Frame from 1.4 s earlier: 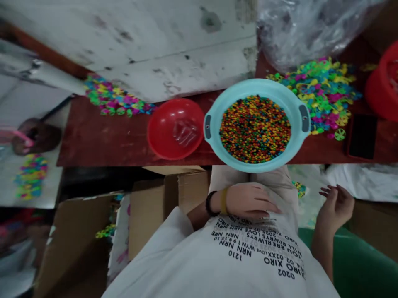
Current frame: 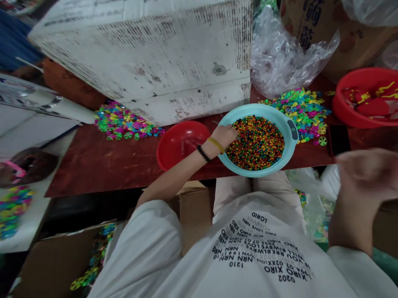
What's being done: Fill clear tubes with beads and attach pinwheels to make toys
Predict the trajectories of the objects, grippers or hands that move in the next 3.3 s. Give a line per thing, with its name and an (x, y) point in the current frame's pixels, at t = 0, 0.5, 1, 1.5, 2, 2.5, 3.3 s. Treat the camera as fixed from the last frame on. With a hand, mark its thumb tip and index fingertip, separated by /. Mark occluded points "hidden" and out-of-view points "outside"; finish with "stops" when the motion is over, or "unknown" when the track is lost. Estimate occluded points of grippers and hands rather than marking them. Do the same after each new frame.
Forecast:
clear plastic tube: (212, 152) (249, 156) (270, 133) (266, 143) (266, 143) (266, 143) hidden
clear plastic tube: hidden hidden (189, 147) (215, 152) (244, 158) (243, 155) hidden
handful of colorful pinwheels: hidden hidden hidden (288, 102) (291, 101) (281, 105) (249, 121)
left hand: (235, 136)/(234, 138) (230, 152)/(229, 148) (193, 147)/(192, 146) (238, 155)/(240, 157) (239, 157)/(242, 156) (240, 156)/(242, 155) (237, 149)/(235, 155)

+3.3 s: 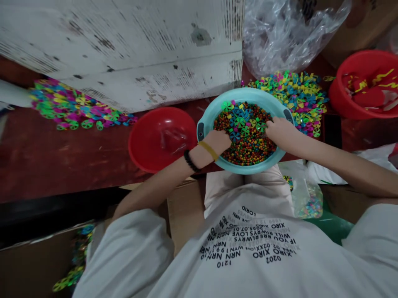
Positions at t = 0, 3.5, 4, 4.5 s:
left hand: (226, 143)/(225, 148) (244, 150)/(244, 152) (245, 149)/(244, 148) unknown
right hand: (271, 135)/(268, 138) (246, 134)/(246, 134) (242, 135)/(245, 134) (240, 128)/(241, 129)

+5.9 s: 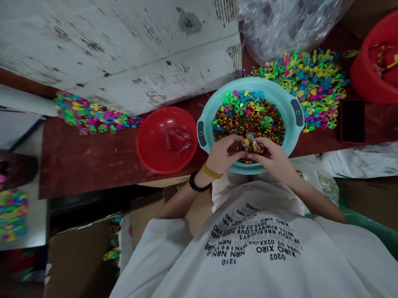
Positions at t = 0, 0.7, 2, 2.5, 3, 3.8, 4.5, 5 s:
clear plastic tube: (254, 143) (261, 139) (249, 139) (246, 140) (247, 139) (245, 139) (252, 145) (255, 146)
clear plastic tube: (246, 145) (251, 136) (238, 142) (236, 145) (236, 149) (231, 153) (202, 138) (205, 140)
blue pinwheel with green cap: hidden hidden (219, 118) (220, 118) (226, 118) (203, 120) (148, 115) (158, 118)
left hand: (245, 151)/(244, 144) (217, 122)/(219, 128) (230, 132)/(235, 131) (224, 133)/(231, 137) (226, 127)/(234, 132) (210, 142)/(225, 127) (177, 134)/(187, 114) (184, 139)/(187, 121)
right hand: (247, 156)/(248, 146) (253, 147)/(250, 141) (241, 149)/(240, 144) (235, 153)/(237, 147) (241, 149)/(238, 151) (238, 156)/(231, 154) (240, 152)/(231, 138) (243, 154)/(234, 141)

